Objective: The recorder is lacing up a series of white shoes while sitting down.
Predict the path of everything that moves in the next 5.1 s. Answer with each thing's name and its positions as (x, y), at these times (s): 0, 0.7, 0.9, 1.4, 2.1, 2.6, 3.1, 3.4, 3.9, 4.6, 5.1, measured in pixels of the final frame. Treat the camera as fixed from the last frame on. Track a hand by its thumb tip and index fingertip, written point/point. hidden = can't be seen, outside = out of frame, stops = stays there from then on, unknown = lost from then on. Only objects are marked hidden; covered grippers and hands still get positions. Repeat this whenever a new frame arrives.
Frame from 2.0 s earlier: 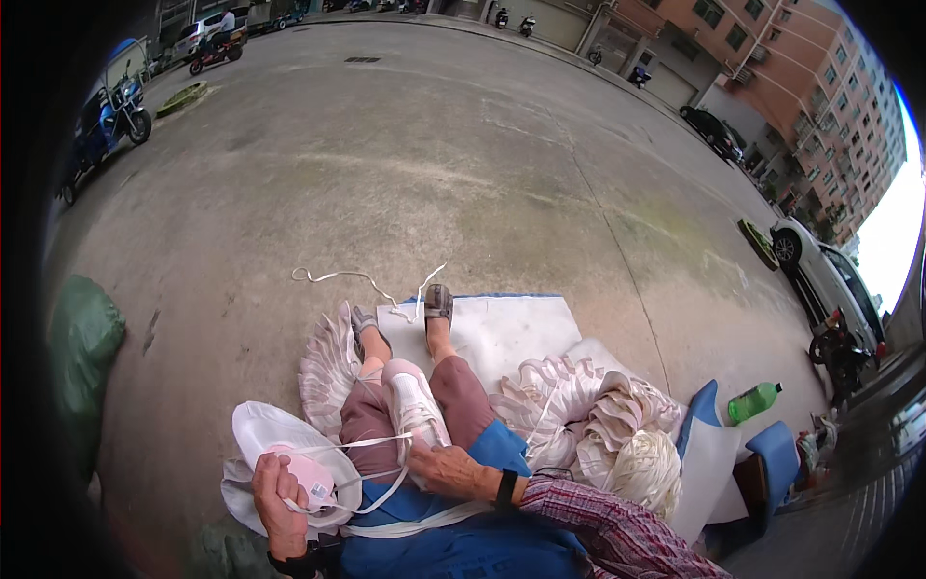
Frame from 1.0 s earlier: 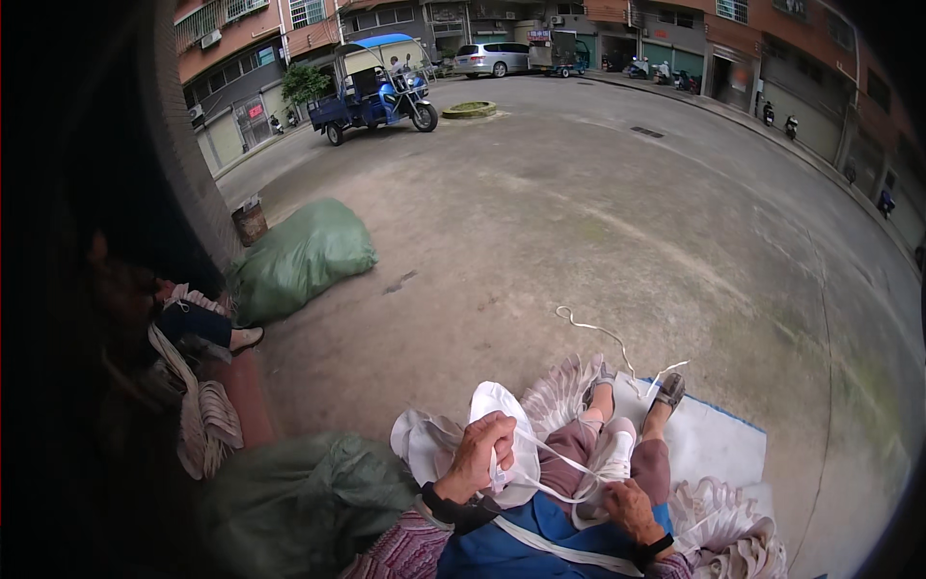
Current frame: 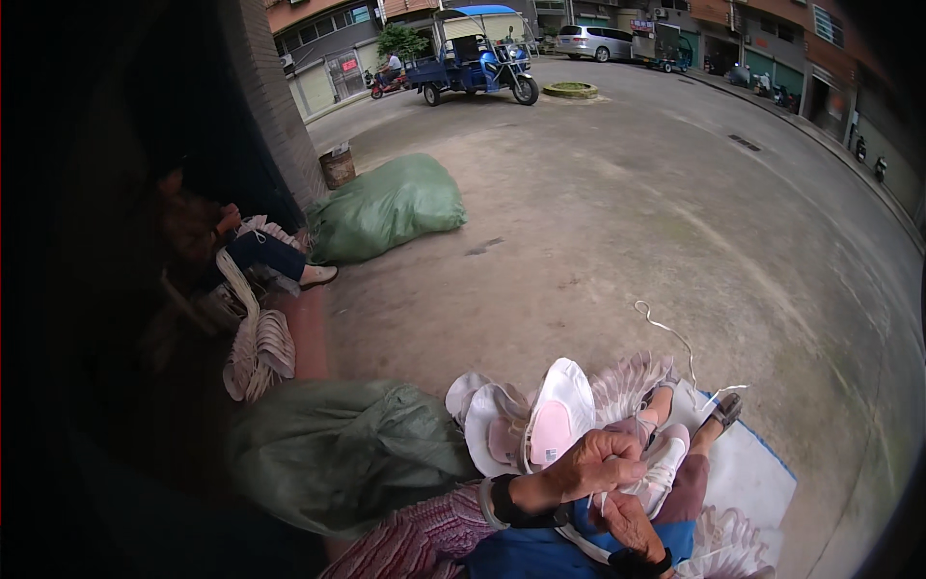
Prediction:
white shoelace: (637, 482) (653, 464) (646, 479) (630, 476) (606, 498) (598, 494) (623, 462) (625, 473) (640, 481) stops
left hand: (637, 470)/(615, 482) (588, 428)/(586, 451) (615, 468)/(605, 486) (604, 491)/(593, 504) (576, 541)/(565, 542) (567, 503)/(558, 511) (489, 373)/(503, 387) (493, 347)/(507, 359) (630, 483)/(630, 485) stops
right hand: (602, 500)/(589, 507) (618, 557)/(614, 555) (573, 562)/(570, 558) (591, 543)/(587, 538) (640, 496)/(641, 484) (626, 500)/(631, 499) (563, 550)/(573, 550) (488, 532)/(490, 518) (622, 519)/(613, 517) (638, 504)/(622, 514) (639, 507)/(623, 514)

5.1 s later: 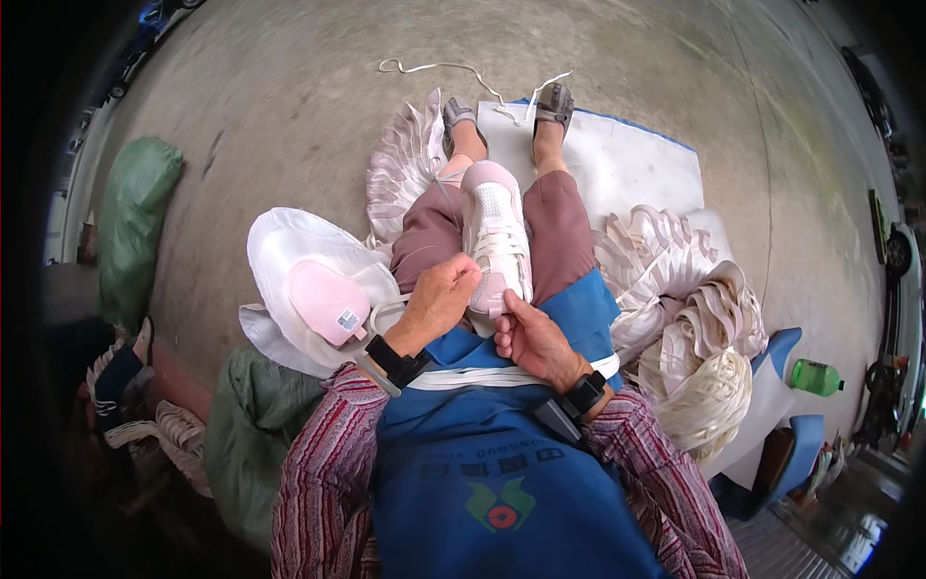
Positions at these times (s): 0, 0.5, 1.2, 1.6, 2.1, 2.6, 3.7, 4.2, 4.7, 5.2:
white shoelace: (485, 256) (486, 254) (486, 255) (488, 257) (487, 255) (483, 264) (454, 272) (458, 271) (461, 270) (483, 262)
left hand: (476, 274)/(473, 278) (475, 274)/(471, 282) (477, 269)/(478, 283) (478, 274)/(478, 283) (476, 269)/(477, 279) (478, 273)/(472, 272) (489, 342)/(490, 339) (474, 302)/(485, 303) (477, 268)/(497, 281) (483, 286)/(499, 300)

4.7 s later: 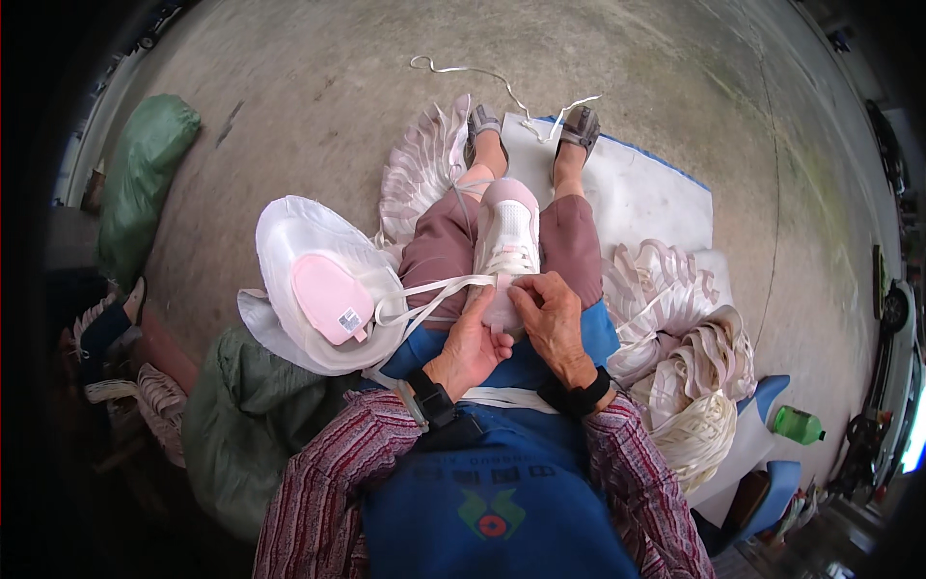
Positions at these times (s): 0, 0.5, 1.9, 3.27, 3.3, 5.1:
white shoelace: (470, 284) (495, 280) (509, 272) (506, 279) stops
left hand: (487, 283)/(504, 299) (489, 302)/(503, 317) (493, 284)/(486, 277) (459, 277)/(451, 275) (464, 278)/(458, 276) (477, 279)/(469, 268)
right hand: (515, 293)/(521, 288) (643, 248)/(634, 250) (533, 286)/(539, 280) (569, 306)/(566, 293) (563, 304)/(561, 291) (536, 301)/(537, 289)

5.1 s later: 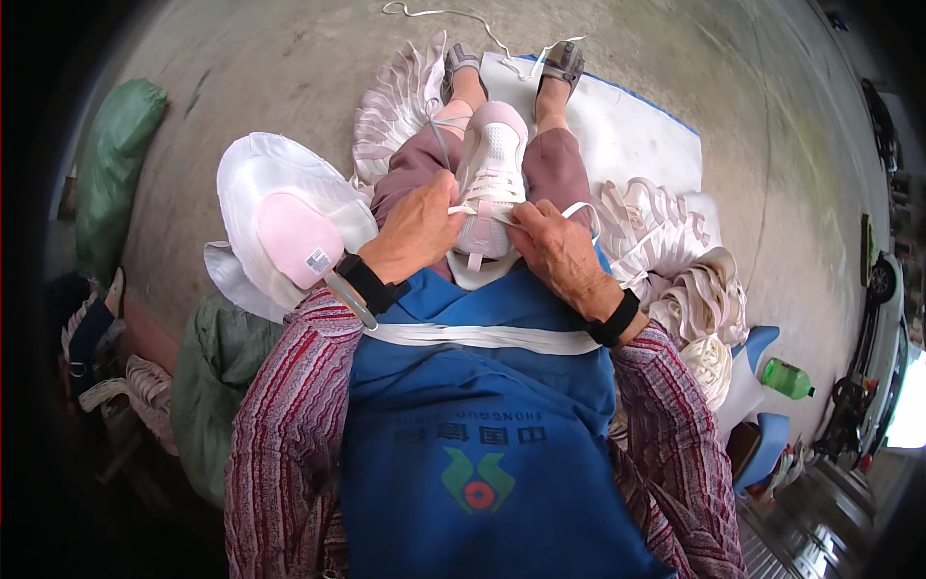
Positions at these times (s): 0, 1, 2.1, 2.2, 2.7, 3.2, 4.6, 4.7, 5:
white shoelace: (492, 211) (421, 210) (494, 208) (496, 206) (499, 209) (494, 209) stops
left hand: (457, 211)/(448, 199) (148, 252)/(153, 265) (398, 220)/(409, 201) (425, 213)/(431, 196) (443, 205)/(438, 207) (428, 230)/(432, 227) (450, 204)/(447, 210) (449, 203)/(447, 211) (452, 204)/(452, 217)
right hand: (522, 232)/(523, 219) (522, 231)/(525, 210) (602, 218)/(601, 201) (616, 221)/(616, 213) (540, 243)/(540, 233) (541, 238)/(542, 236) (530, 213)/(532, 224) (529, 213)/(531, 229) (532, 219)/(542, 222)

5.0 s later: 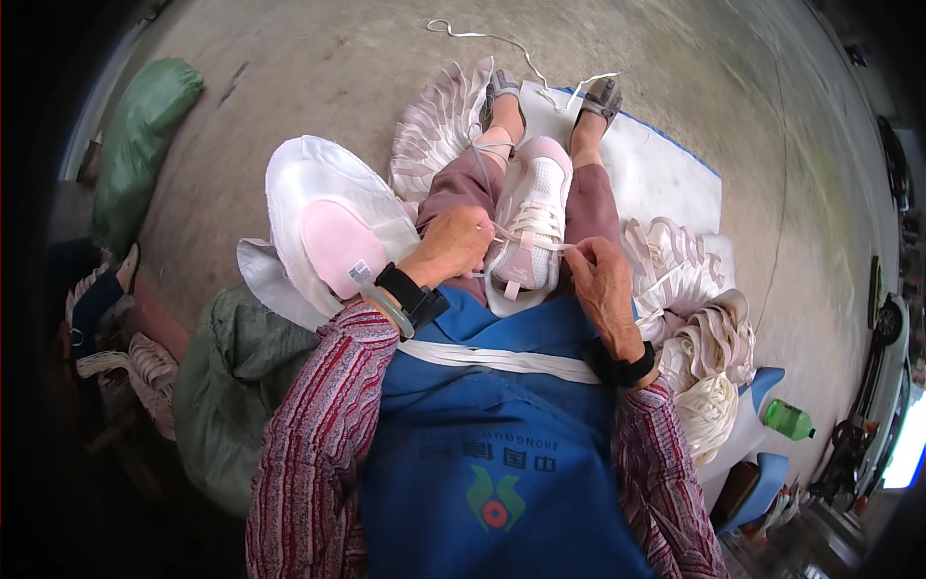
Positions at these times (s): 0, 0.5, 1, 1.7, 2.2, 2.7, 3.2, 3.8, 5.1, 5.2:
left hand: (491, 230)/(489, 242) (499, 228)/(496, 235) (500, 224)/(494, 228) (499, 235)/(493, 238) (497, 237)/(492, 243) (504, 252)/(501, 237) (496, 244)/(497, 238) (494, 237)/(492, 225) (503, 246)/(501, 225) (501, 246)/(499, 225)
right hand: (568, 252)/(576, 255) (554, 273)/(574, 253) (570, 270)/(592, 259) (568, 263)/(576, 261) (566, 266)/(568, 255) (551, 267)/(556, 260) (543, 269)/(548, 256) (516, 246)/(515, 239) (538, 259)/(541, 263) (562, 271)/(563, 276)

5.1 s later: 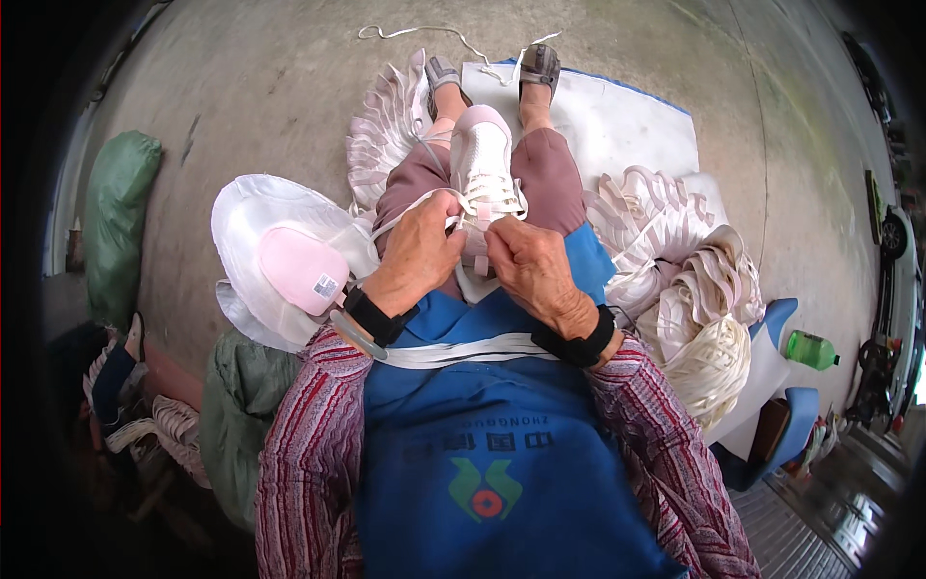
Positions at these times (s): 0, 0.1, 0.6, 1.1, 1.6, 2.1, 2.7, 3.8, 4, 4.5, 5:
white shoelace: (485, 206) (484, 210) (522, 249) (490, 216) (504, 234) (491, 224) (511, 239) (500, 239) (499, 238) (500, 240) (492, 236)
left hand: (459, 233)/(453, 212) (457, 233)/(450, 213) (466, 235)/(459, 209) (449, 219)/(448, 190) (457, 219)/(449, 219) (461, 199)/(453, 218) (460, 227)/(460, 219) (461, 219)/(463, 207) (462, 218)/(465, 207) (484, 210)/(479, 203) (456, 215)/(452, 214)
right hand: (492, 237)/(498, 242) (519, 245)/(523, 249) (633, 306)/(625, 316) (519, 253)/(511, 281) (553, 277)/(561, 268) (508, 272)/(524, 275) (550, 283)/(559, 303) (517, 252)/(544, 244) (523, 241)/(538, 229) (518, 241)/(528, 236) (523, 217)/(528, 224)

